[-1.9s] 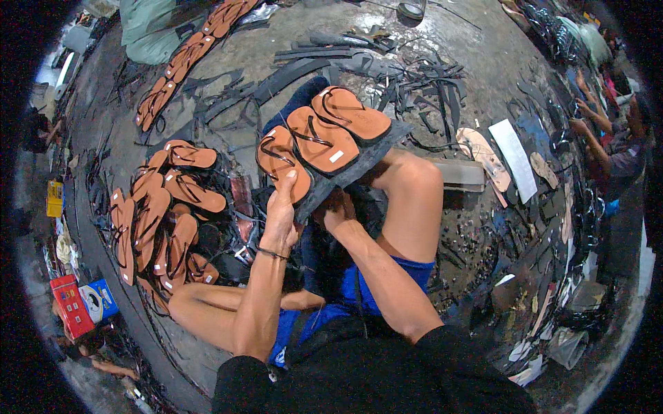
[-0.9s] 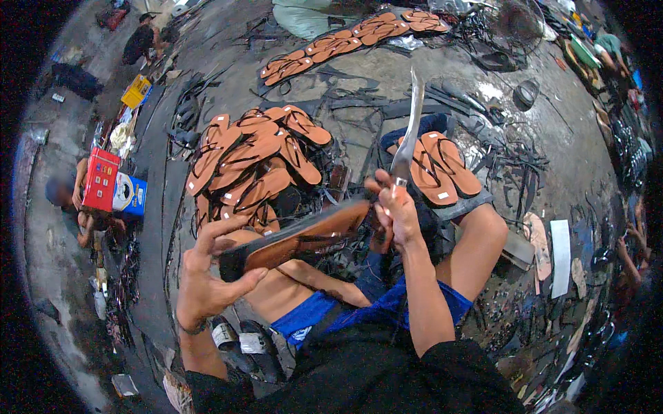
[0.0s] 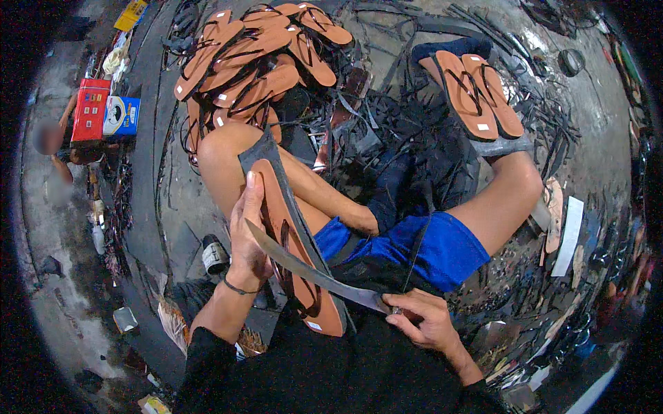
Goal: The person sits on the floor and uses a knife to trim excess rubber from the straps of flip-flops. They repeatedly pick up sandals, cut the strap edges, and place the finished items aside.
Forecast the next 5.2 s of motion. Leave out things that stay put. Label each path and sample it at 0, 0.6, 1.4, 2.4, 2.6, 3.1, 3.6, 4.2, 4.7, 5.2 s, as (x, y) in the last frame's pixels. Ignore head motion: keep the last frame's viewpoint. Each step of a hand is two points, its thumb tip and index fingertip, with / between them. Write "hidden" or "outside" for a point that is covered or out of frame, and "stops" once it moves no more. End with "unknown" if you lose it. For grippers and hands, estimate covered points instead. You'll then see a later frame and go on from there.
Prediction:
long knife with orange handle: (331, 284) (301, 223) (341, 241) (297, 104) (320, 125) (361, 186) (365, 256) (288, 205) (254, 171) (340, 111)
brown flip-flop with black sole: (294, 248) (304, 254) (283, 259) (292, 177) (276, 183) (307, 188) (284, 184) (280, 206) (258, 200) (328, 242)
left hand: (244, 170)/(277, 184) (260, 189)/(277, 178) (285, 235)/(281, 188) (305, 267)/(274, 192) (271, 209)/(307, 195) (315, 197)/(331, 184) (282, 192)/(315, 191) (280, 224)/(305, 225) (241, 219)/(276, 215) (286, 209)/(304, 187)
right hand: (387, 320)/(387, 298) (360, 269)/(362, 243) (411, 277)/(416, 248) (405, 201)/(416, 114) (384, 215)/(414, 152) (390, 240)/(393, 229) (403, 297)/(410, 277) (344, 247)/(344, 221) (310, 197)/(297, 161) (342, 192)/(345, 182)

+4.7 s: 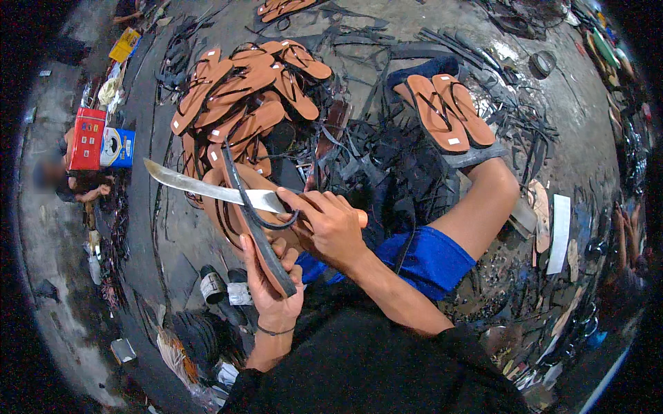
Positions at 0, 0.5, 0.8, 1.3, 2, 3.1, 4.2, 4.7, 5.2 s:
long knife with orange handle: (249, 198) (322, 141) (318, 246) (295, 221) (343, 288) (332, 171) (339, 216) (485, 191) (445, 175)
brown flip-flop with black sole: (254, 223) (317, 260) (284, 262) (296, 286) (278, 297) (285, 231) (290, 243) (206, 132) (206, 132)
brown flip-flop with black sole: (437, 114) (437, 114) (437, 114) (437, 114) (437, 114) (437, 114) (437, 114) (436, 114) (424, 97)
left hand: (239, 241)/(270, 236) (279, 231)/(294, 212) (218, 192)/(241, 185) (257, 213)/(260, 200) (278, 277)/(269, 253) (306, 373)/(305, 339) (270, 241)/(278, 225) (446, 129)/(442, 137) (424, 108)/(423, 118)
right hand: (301, 220)/(286, 187) (328, 212)/(331, 204) (372, 284)/(375, 261) (356, 266)/(362, 242) (403, 306)/(403, 283) (384, 262)/(367, 218) (358, 238)/(358, 224) (460, 228)/(465, 214) (430, 221)/(440, 218)

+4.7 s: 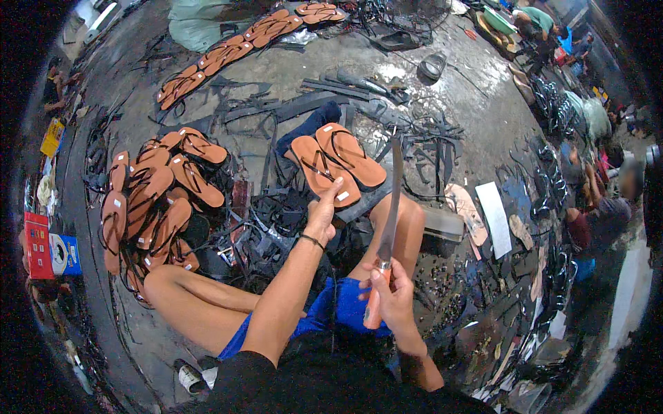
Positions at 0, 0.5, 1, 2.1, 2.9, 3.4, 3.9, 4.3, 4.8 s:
long knife with orange handle: (390, 228) (346, 227) (338, 211) (326, 211) (260, 155) (251, 248) (253, 335) (263, 342) (277, 351)
brown flip-flop with black sole: (324, 171) (305, 163) (302, 165) (300, 173) (194, 269) (182, 314) (220, 352) (206, 346) (217, 368)
brown flip-flop with black sole: (352, 154) (341, 154) (338, 160) (289, 211) stops
left hand: (339, 180)/(340, 187) (310, 171)/(312, 179) (304, 178)/(308, 183) (305, 192)/(307, 194) (188, 324)/(162, 283) (126, 299)/(132, 282) (181, 311)/(182, 299) (181, 318)/(178, 287) (233, 358)/(231, 341)
right hand: (374, 271)/(378, 255) (345, 273)/(356, 266) (338, 236)/(350, 234) (311, 202)/(318, 193) (275, 177)/(245, 186) (292, 304)/(287, 283) (309, 354)/(301, 338) (252, 275)/(246, 257) (340, 358)/(330, 338)

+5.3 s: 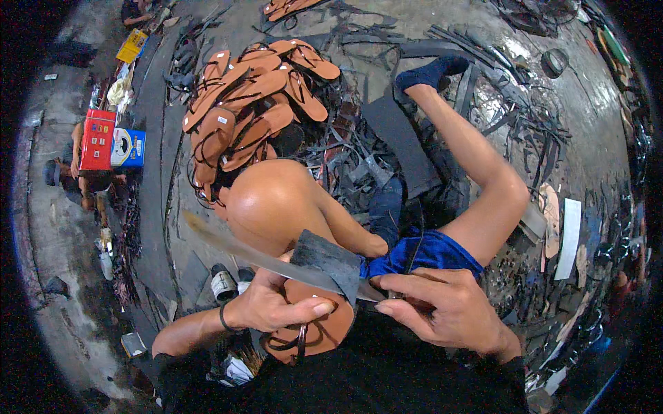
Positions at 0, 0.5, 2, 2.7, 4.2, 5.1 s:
long knife with orange handle: (311, 276) hidden (314, 247) (299, 243) (326, 267) (295, 258)
brown flip-flop with black sole: (311, 316) (318, 300) (297, 242) (289, 244) (285, 291) (310, 300)
left hand: (327, 309)/(331, 270) (347, 319)/(324, 247) (294, 256)/(307, 244) (280, 267)/(299, 260) (257, 235)/(266, 220) (330, 293)/(331, 256)
right hand: (384, 312)/(386, 281) (392, 279)/(394, 209) (361, 286)/(355, 261) (342, 277)/(342, 260) (368, 292)/(374, 274) (362, 278)/(356, 251)

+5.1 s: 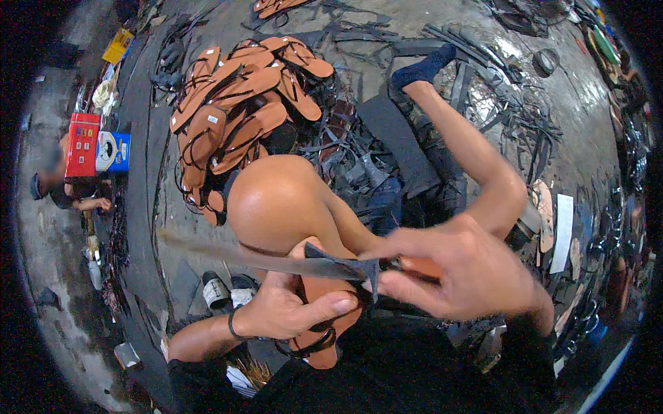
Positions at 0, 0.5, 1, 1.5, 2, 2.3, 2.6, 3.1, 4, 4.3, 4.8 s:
long knife with orange handle: (311, 267) (343, 181) (384, 260) (327, 256) (309, 219) (287, 168) (420, 139) (499, 195) (534, 219) (476, 258) (472, 108)
brown flip-flop with black sole: (326, 310) (287, 233) (303, 214) (296, 232) (294, 237) (283, 233) (181, 174) (189, 156) stops
brown flip-flop with black sole: (402, 145) (402, 145) (402, 145) (402, 145) (402, 145) (402, 145) (402, 145) (402, 145) (352, 143) (311, 139) (356, 217)
left hand: (349, 303)/(348, 262) (323, 267)/(346, 245) (312, 218)/(335, 212) (303, 249)/(324, 242) (297, 253)/(324, 255) (290, 253)/(316, 259) (201, 186)/(234, 156) (387, 173)/(384, 169) (344, 173)/(342, 171) (317, 168)/(338, 170) (363, 238)/(369, 241)
right hand: (387, 285)/(378, 256) (396, 256)/(369, 217) (419, 306)/(428, 288) (370, 291)/(373, 270) (349, 249)/(350, 230) (315, 189)/(318, 181) (424, 171)/(416, 160) (492, 209)/(485, 213) (516, 235)/(529, 230) (468, 260)/(481, 247) (431, 151)/(410, 151)

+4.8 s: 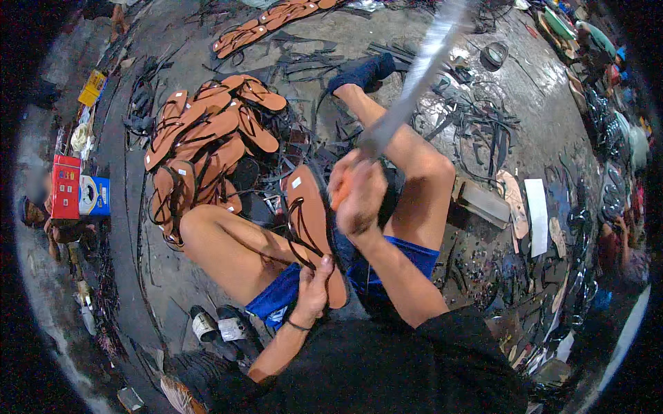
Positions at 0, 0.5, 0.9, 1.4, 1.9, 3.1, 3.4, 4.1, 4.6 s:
long knife with orange handle: (396, 116) (362, 182) (323, 217) (297, 279) (257, 212) (345, 243) (339, 232) (345, 278) (305, 275)
brown flip-flop with black sole: (313, 236) (279, 223) (271, 250) (265, 296) (275, 300) (276, 198) (286, 218) (269, 231) (258, 260)
left hand: (324, 255)/(331, 258) (297, 242)/(303, 239) (218, 205)/(228, 195) (222, 242)/(216, 231) (250, 257)/(238, 233) (279, 205)/(285, 192) (292, 231)/(308, 220) (276, 253)/(288, 242) (286, 305)/(277, 275)
right hand: (361, 163)/(345, 167) (335, 255)/(346, 242) (347, 278)/(348, 254) (345, 308)/(344, 287) (304, 243)/(300, 224) (377, 290)/(384, 272) (376, 286)/(381, 265) (388, 317)/(392, 298) (351, 305)/(350, 289)

